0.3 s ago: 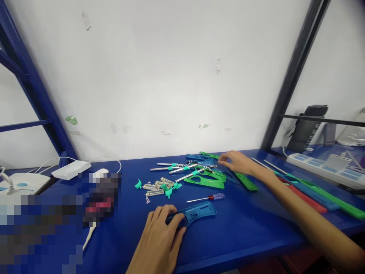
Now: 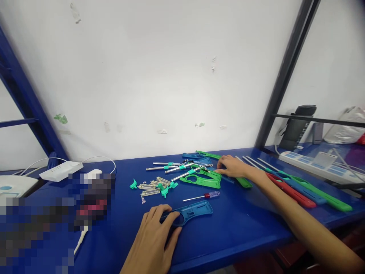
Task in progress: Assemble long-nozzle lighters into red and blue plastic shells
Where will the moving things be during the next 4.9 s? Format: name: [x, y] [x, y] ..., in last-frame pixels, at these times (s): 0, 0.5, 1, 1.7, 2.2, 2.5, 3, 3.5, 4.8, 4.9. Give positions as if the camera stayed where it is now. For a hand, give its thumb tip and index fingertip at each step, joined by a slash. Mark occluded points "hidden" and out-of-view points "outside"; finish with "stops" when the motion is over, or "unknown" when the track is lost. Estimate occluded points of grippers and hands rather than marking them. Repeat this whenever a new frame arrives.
metal nozzle with teal collar and wires: hidden hidden hidden hidden hidden hidden [182, 168] [183, 156] [199, 138] [200, 130]
left hand: [174, 226]/[182, 216] [169, 227]/[179, 218] [161, 222]/[164, 205] [160, 222]/[166, 217] [162, 222]/[163, 221] [162, 235]/[159, 213] [160, 239]/[159, 212] [161, 236]/[157, 211] [161, 232]/[165, 220] [161, 232]/[165, 219]

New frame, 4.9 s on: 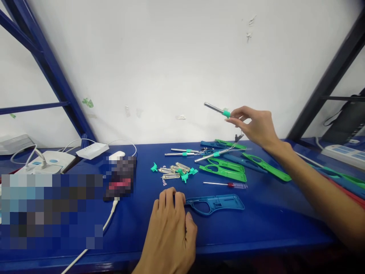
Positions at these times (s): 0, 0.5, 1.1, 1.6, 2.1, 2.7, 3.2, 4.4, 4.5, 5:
metal nozzle with teal collar and wires: [226, 113] [227, 111] [238, 106] [225, 115] [234, 111] [240, 108] [231, 114] [224, 124] [222, 129] [205, 167]
metal nozzle with teal collar and wires: [216, 155] [216, 155] [214, 144] [212, 144] [214, 144] [217, 143] [219, 145] [201, 158] [201, 158] [197, 161]
left hand: [184, 214]/[187, 203] [186, 198]/[190, 189] [215, 154]/[213, 145] [218, 152]/[215, 142] unknown
right hand: [226, 122]/[229, 121] [224, 119]/[229, 118] [233, 114]/[237, 116] [222, 122]/[226, 125] [229, 117]/[232, 121] [236, 111]/[236, 119] [229, 117]/[227, 125] [224, 130]/[223, 131] [221, 134]/[222, 137] [208, 170]/[209, 172]

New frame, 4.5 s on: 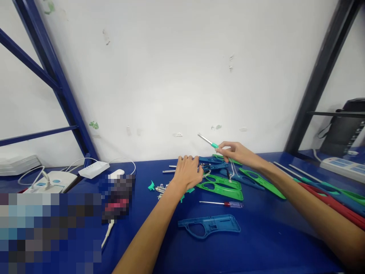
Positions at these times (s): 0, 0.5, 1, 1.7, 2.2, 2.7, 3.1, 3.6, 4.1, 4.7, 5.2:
blue plastic shell half: [210, 225] [210, 225] [210, 225] [210, 225] [210, 225] [211, 226] [212, 231] [210, 246] [204, 244] stops
metal nozzle with teal collar and wires: [215, 146] [198, 185] [171, 209] [161, 222] [162, 223] [162, 223] [163, 224] [157, 229] [156, 237] [159, 242] [159, 242]
metal nozzle with teal collar and wires: [197, 174] [193, 178] [188, 183] stops
left hand: [201, 168]/[199, 159] [199, 187]/[201, 180] [174, 209]/[183, 206] [163, 223]/[174, 216] [161, 223]/[170, 218] [162, 223]/[171, 220] [162, 224]/[171, 221] [168, 232]/[177, 222] [162, 236]/[177, 231] [172, 239]/[178, 239] [172, 240]/[181, 242]
right hand: [214, 151]/[216, 153] [200, 189]/[202, 190] [191, 202]/[185, 202] [199, 217]/[190, 210] [210, 252]/[203, 215] [212, 240]/[206, 234] [212, 240]/[207, 230] [213, 264]/[199, 235] [218, 250]/[198, 236] [220, 248]/[199, 240] [220, 249]/[199, 242]

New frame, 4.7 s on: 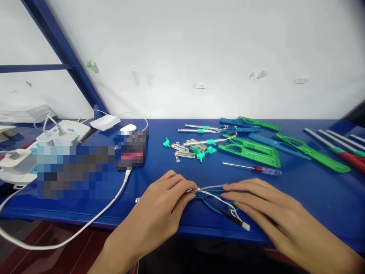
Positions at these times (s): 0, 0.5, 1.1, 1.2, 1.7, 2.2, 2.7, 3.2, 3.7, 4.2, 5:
blue plastic shell half: [222, 200] [223, 201] [228, 199] [228, 199] [227, 199] [227, 201] [230, 200] [234, 199] [234, 199] [232, 197] [232, 195]
left hand: [192, 194]/[199, 195] [192, 195]/[201, 197] [192, 195]/[201, 198] [192, 196]/[200, 199] [193, 194]/[200, 199] [185, 196]/[204, 191] [176, 196]/[202, 191] [182, 195]/[200, 193] [199, 194]/[201, 202] [187, 195]/[211, 195] [193, 195]/[209, 198]
right hand: [245, 208]/[222, 197] [244, 209]/[221, 199] [241, 206]/[221, 187] [241, 207]/[221, 189] [247, 206]/[223, 202] [241, 205]/[224, 198] [240, 214]/[226, 188] [247, 202]/[240, 196] [249, 199]/[239, 197] [248, 197]/[235, 199] [250, 192]/[231, 196]

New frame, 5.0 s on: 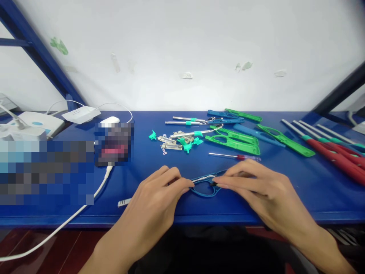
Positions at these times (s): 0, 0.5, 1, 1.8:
right hand: [232, 179]/[215, 185] [247, 202]/[213, 184] [248, 214]/[214, 186] [224, 179]/[219, 179]

